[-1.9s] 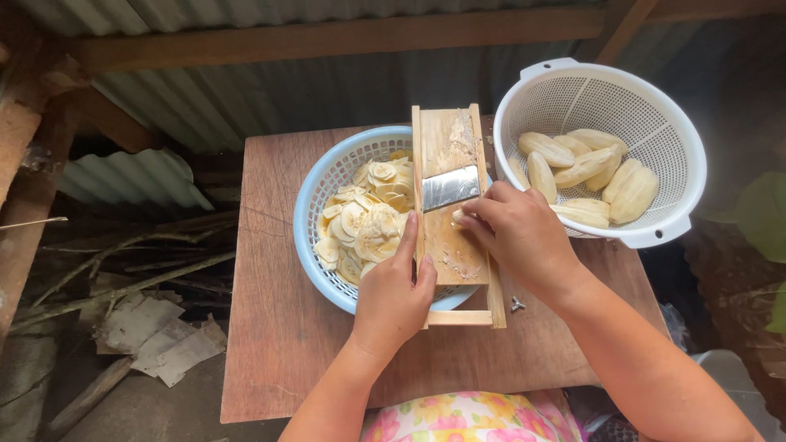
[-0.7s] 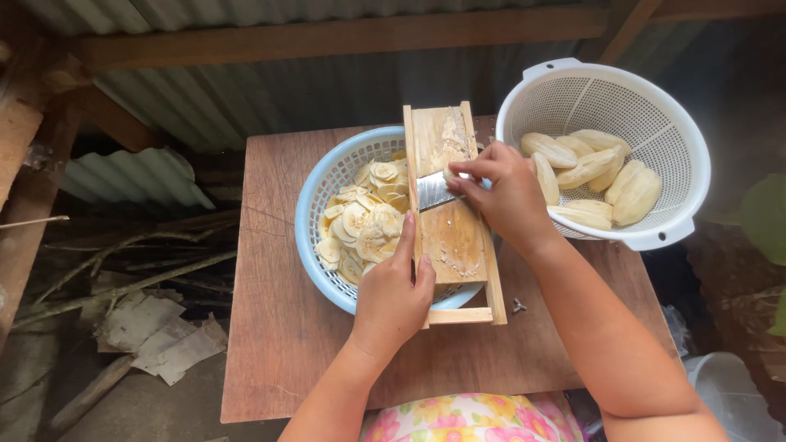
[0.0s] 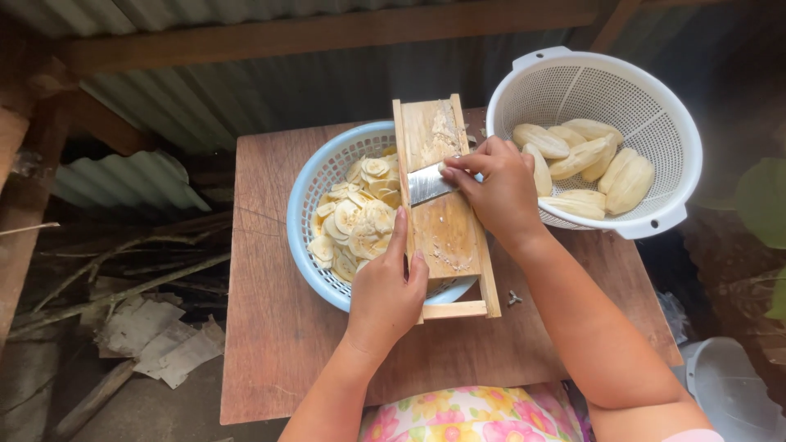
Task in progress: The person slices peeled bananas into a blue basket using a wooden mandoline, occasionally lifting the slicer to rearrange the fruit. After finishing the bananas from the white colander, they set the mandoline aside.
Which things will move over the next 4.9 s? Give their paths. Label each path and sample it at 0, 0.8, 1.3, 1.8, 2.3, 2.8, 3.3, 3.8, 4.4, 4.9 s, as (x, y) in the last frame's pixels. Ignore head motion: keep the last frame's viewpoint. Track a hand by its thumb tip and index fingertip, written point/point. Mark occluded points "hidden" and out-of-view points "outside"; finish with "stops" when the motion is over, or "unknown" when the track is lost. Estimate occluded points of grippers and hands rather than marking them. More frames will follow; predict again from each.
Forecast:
small banana stub: (443, 168) (436, 186) (430, 181) (424, 170) (434, 189) (434, 177) hidden hidden hidden hidden
peeled banana: (538, 169) (538, 169) (538, 169) (538, 169) (538, 169) (538, 169) (538, 169) (538, 169) (538, 169) (545, 120)
left hand: (418, 259)/(398, 210) (416, 253)/(393, 204) (414, 248)/(386, 199) (415, 250)/(385, 202) (414, 250)/(385, 204) (415, 253)/(389, 205) (417, 255)/(391, 206) (415, 256)/(392, 208) (415, 252)/(391, 203) (415, 250)/(390, 201)
right hand: (444, 175)/(448, 166) (437, 194)/(439, 187) (431, 191)/(431, 174) (422, 178)/(431, 165) (437, 197)/(440, 186) (428, 185)/(439, 170) (426, 131)/(438, 90) (455, 73)/(465, 73) (537, 152)/(548, 148) (555, 121)/(533, 91)

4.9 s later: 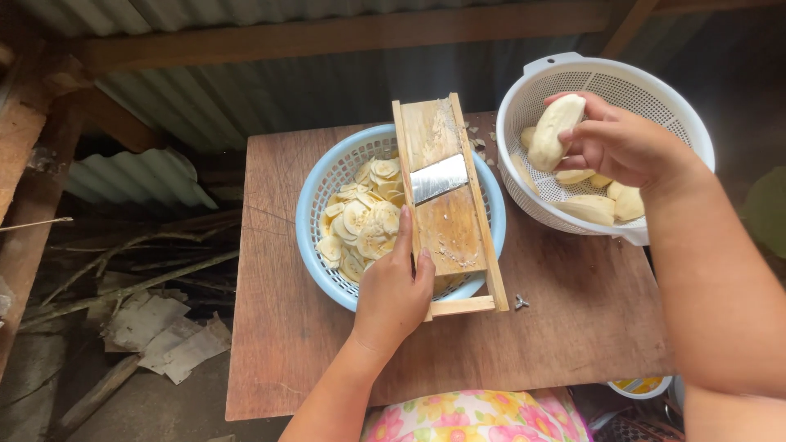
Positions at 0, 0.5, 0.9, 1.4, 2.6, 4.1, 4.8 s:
peeled banana: (555, 131) (469, 182) (482, 215) (481, 212) (467, 205) (463, 176) (469, 218)
right hand: (565, 132)/(543, 102) (454, 195)/(472, 155) (468, 223)/(489, 186) (465, 223)/(487, 188) (455, 216)/(477, 177) (448, 193)/(474, 154) (455, 231)/(479, 189)

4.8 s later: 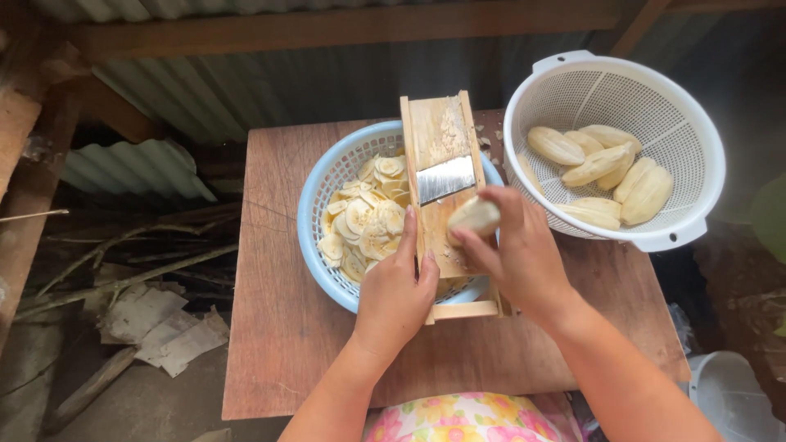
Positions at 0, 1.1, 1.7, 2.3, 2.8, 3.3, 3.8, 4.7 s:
peeled banana: (473, 219) (470, 219) (469, 223) (473, 226) (467, 210) (463, 182) (460, 147) (449, 183)
right hand: (458, 231)/(483, 189) (457, 242)/(480, 199) (454, 236)/(478, 193) (458, 239)/(482, 194) (452, 229)/(477, 185) (448, 199)/(474, 158) (439, 156)/(471, 118) (435, 203)/(460, 157)

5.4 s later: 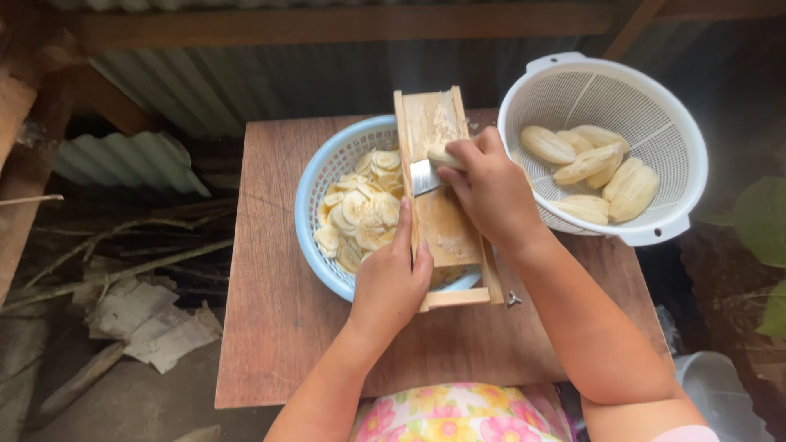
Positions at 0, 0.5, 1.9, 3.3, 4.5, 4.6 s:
peeled banana: (446, 155) (445, 183) (444, 181) (439, 177) (437, 143) (434, 142)
right hand: (440, 173)/(448, 155) (444, 200)/(453, 180) (448, 202)/(452, 182) (440, 190)/(446, 177) (432, 153)/(441, 140) (430, 150)/(439, 142)

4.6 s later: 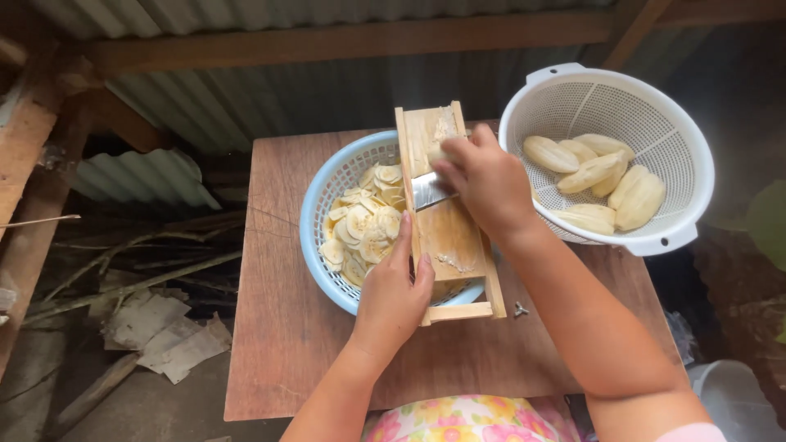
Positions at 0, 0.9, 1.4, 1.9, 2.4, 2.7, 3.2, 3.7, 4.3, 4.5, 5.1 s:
wooden mandoline slicer: (446, 211) (447, 208) (451, 210) (447, 212) (446, 207) (447, 207) (450, 210) (450, 214) (451, 209) (418, 205) (425, 211)
peeled banana: (438, 153) (442, 187) (449, 204) (452, 235) (449, 231) (439, 144) (448, 161) (446, 196) (443, 156) (488, 127) (527, 180)
left hand: (426, 260)/(404, 212) (425, 259)/(404, 206) (429, 261)/(407, 209) (427, 260)/(406, 209) (425, 257)/(404, 206) (424, 256)/(403, 206) (426, 261)/(407, 210) (427, 264)/(407, 215) (426, 261)/(405, 211) (380, 246)/(379, 206) (373, 240)/(388, 208)
right hand: (434, 161)/(443, 153) (446, 201)/(453, 187) (450, 223)/(463, 214) (461, 253)/(462, 233) (455, 243)/(457, 223) (437, 147)/(442, 132) (449, 169)/(456, 153) (453, 212)/(457, 196) (448, 164)/(455, 147) (507, 123)/(487, 119) (553, 165)/(529, 162)

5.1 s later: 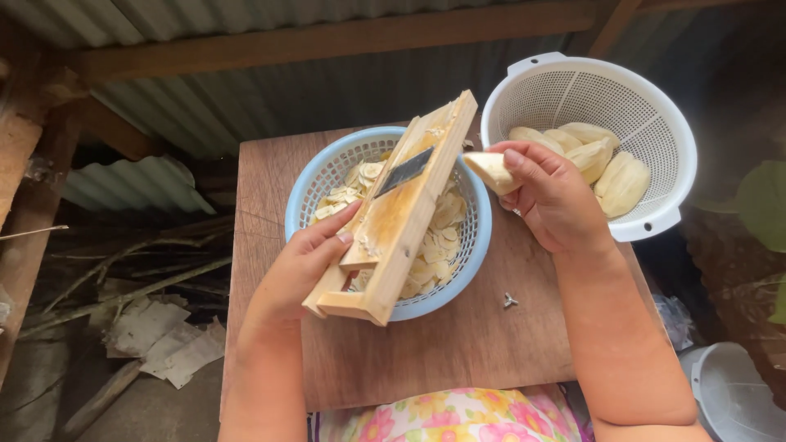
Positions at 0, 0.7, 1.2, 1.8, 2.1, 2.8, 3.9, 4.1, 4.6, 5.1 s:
wooden mandoline slicer: (398, 206) (425, 217) (426, 219) (421, 216) (422, 207) (427, 212) (423, 209) (425, 211) stops
peeled banana: (493, 171) (431, 229) (428, 180) (423, 155) (428, 216) (429, 164) (423, 179) (419, 164) (421, 148) (426, 152)
left hand: (347, 237)/(362, 206) (397, 265)/(385, 216) (399, 266)/(386, 219) (397, 264)/(381, 218) (398, 260)/(382, 213) (403, 260)/(388, 213) (399, 261)/(385, 216) (402, 261)/(386, 216) stops
right hand: (514, 154)/(493, 153) (437, 243)/(439, 222) (424, 194)/(431, 169) (416, 165)/(422, 143) (433, 234)/(434, 208) (428, 172)/(434, 154) (423, 189)/(428, 170) (418, 176)/(424, 158) (416, 155)/(421, 139) (426, 165)/(430, 149)

